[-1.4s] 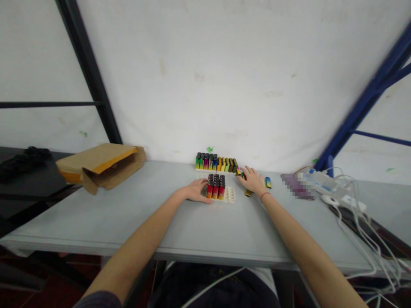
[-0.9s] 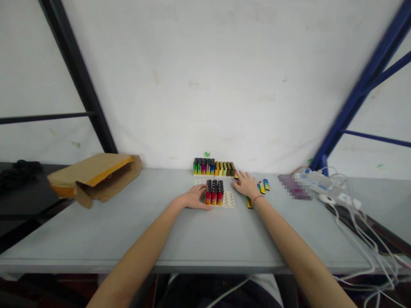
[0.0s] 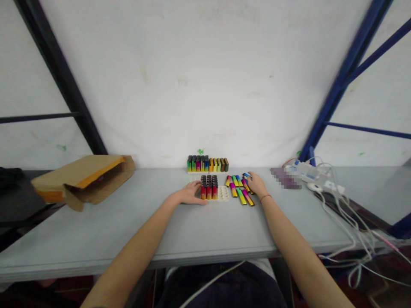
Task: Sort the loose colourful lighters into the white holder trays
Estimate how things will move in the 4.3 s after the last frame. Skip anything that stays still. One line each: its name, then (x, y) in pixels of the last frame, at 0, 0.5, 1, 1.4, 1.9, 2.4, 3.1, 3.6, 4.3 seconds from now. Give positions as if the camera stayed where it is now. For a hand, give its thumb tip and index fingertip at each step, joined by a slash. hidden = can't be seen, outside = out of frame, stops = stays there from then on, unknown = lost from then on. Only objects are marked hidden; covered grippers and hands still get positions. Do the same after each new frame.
blue and yellow lighter: (247, 175) (245, 178) (246, 169) (237, 172) (242, 178) (244, 178) (237, 180) (233, 178) (222, 182)
right hand: (249, 177)/(247, 174) (250, 180)/(248, 180) (242, 169)/(241, 166) (236, 168)/(235, 174) (244, 167)/(242, 179) (246, 169)/(244, 179) (237, 173)/(237, 183) (233, 170)/(230, 177) (222, 182)/(222, 177)

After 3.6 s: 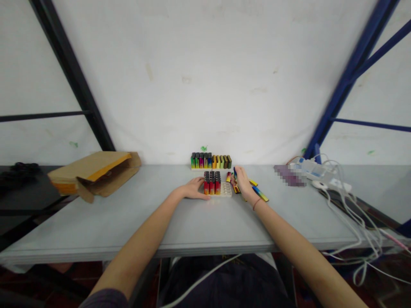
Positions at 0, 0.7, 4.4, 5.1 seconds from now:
blue and yellow lighter: (236, 174) (225, 178) (223, 176) hidden
blue and yellow lighter: (261, 194) (261, 194) (235, 176) (223, 178)
right hand: (236, 166)/(233, 173) (225, 178)/(225, 173) (236, 172)/(233, 174) (226, 179)/(224, 174)

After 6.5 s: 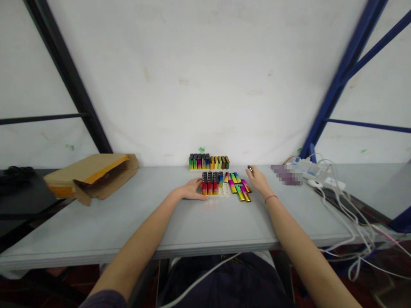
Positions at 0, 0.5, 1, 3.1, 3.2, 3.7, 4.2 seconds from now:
yellow lighter: (251, 171) hidden hidden (246, 173) (243, 173) (224, 182) (221, 182)

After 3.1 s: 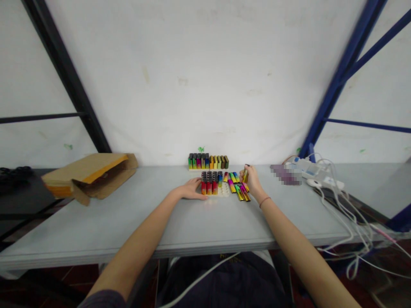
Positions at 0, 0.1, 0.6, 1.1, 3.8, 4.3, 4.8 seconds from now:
yellow lighter: (245, 173) (242, 173) (223, 182) stops
magenta and yellow lighter: (232, 186) (232, 186) hidden hidden hidden hidden (239, 171)
right hand: (245, 164)/(245, 170) (238, 169)/(240, 170) (224, 181)/(223, 178) (232, 178)/(223, 174) unknown

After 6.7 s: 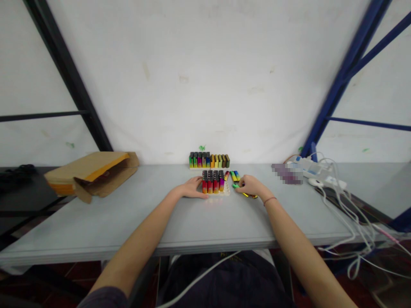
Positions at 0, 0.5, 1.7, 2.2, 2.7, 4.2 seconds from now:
green and yellow lighter: (238, 187) (241, 172) hidden hidden (232, 174) (222, 184)
magenta and yellow lighter: (253, 196) (253, 196) (253, 196) (253, 196) (253, 196) (244, 180)
right hand: (238, 189)/(244, 190) (237, 167)/(238, 171) unknown

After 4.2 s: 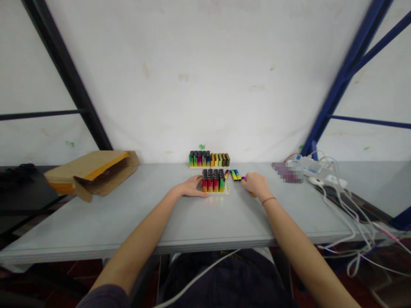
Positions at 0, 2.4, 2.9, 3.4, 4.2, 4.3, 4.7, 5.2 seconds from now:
magenta and yellow lighter: (245, 179) (245, 173) hidden hidden (229, 175) stops
purple and yellow lighter: (251, 182) (251, 182) (251, 182) (251, 182) (251, 182) (251, 182) (248, 177) (243, 171)
right hand: (245, 181)/(247, 182) (246, 167)/(245, 176) unknown

